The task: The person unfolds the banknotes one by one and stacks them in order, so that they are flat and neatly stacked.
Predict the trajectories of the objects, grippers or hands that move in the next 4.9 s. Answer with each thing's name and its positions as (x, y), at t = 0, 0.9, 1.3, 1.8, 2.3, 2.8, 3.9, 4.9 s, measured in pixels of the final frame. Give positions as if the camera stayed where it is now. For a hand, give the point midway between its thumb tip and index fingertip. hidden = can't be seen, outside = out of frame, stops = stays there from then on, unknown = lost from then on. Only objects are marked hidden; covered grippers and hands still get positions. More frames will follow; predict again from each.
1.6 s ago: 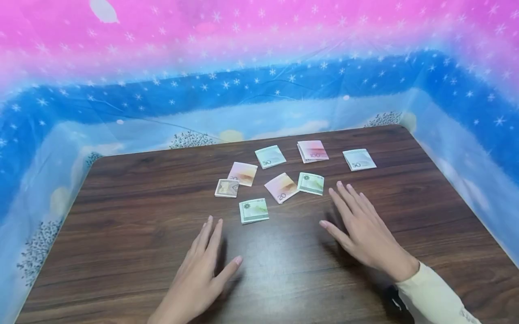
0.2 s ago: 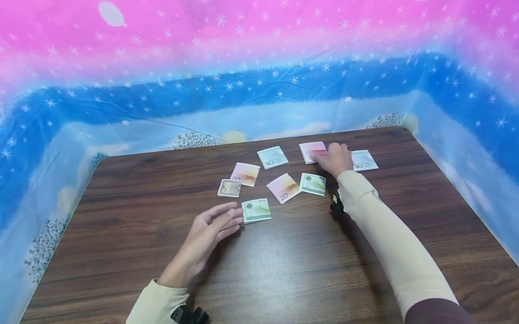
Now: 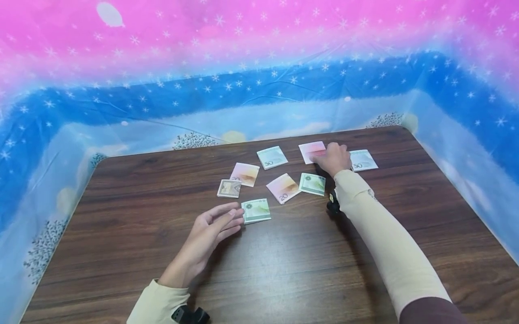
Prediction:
pink 100 banknote: (312, 151) (315, 151) (318, 148) (318, 146) (298, 180) (276, 208) (274, 221) (273, 220)
left hand: (234, 206) (233, 206) (232, 206) (236, 208) (243, 211) (254, 214) (259, 216) (269, 216)
right hand: (312, 159) (317, 157) (323, 150) (323, 149) (305, 182) (285, 209) (276, 219) (268, 225)

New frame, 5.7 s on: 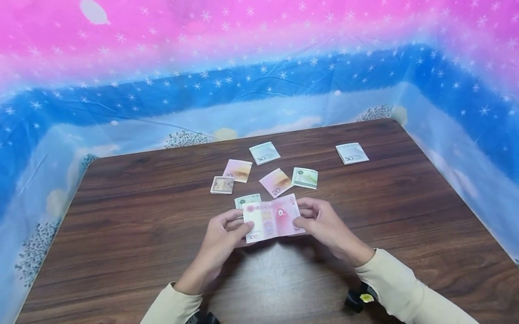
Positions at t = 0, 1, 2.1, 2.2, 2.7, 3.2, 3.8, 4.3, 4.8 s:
pink 100 banknote: (272, 219) (274, 225) (271, 237) stops
left hand: (249, 216) (242, 223) (240, 233) (239, 231) (237, 224) (236, 220) (237, 222) stops
right hand: (284, 212) (291, 215) (290, 224) (290, 222) (304, 198) (341, 163) (350, 157) (348, 159) (354, 153)

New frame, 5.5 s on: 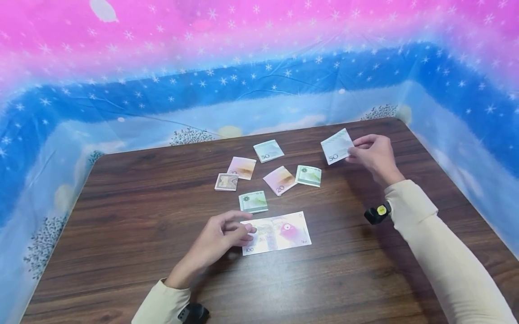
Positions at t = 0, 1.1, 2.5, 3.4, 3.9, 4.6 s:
pale green 50 banknote: (338, 147) (274, 200) (270, 211) stops
left hand: (247, 220) (254, 209) (258, 205) (263, 206) (254, 206) (242, 212)
right hand: (342, 148) (284, 199) (270, 212) (263, 213) (275, 210) (282, 206)

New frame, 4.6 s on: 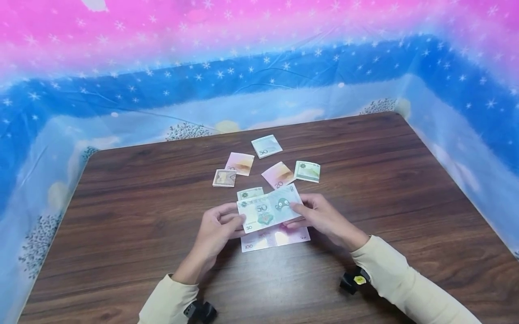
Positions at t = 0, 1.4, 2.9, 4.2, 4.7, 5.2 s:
pale green 50 banknote: (270, 209) (274, 229) (274, 234) stops
left hand: (241, 209) (242, 223) (239, 213) stops
right hand: (281, 202) (291, 217) (285, 172) (271, 151) (276, 148) (279, 148)

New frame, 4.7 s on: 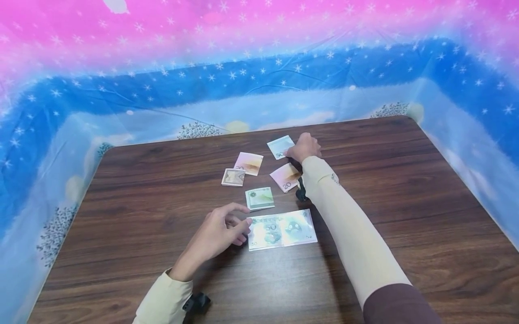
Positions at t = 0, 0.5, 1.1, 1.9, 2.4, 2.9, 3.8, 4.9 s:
pale green 50 banknote: (281, 147) (283, 146) (296, 136) (285, 170) (270, 200) (274, 209) (272, 208) (279, 208)
left hand: (247, 215) (247, 215) (247, 215) (248, 197) (255, 203) (257, 208) (262, 203) (254, 207)
right hand: (285, 149) (288, 150) (299, 142) (292, 177) (280, 205) (281, 204) (266, 208) (286, 203)

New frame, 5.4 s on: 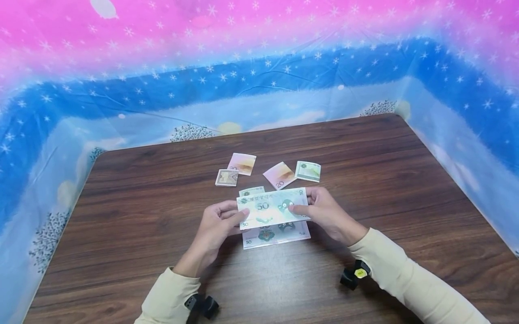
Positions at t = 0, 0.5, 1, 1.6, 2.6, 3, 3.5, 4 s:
pale green 50 banknote: (273, 208) (274, 214) (275, 222) (275, 228) stops
left hand: (244, 208) (243, 214) (246, 221) (246, 223) (245, 213) stops
right hand: (284, 203) (288, 205) (287, 213) (288, 214) (282, 175) (280, 178) stops

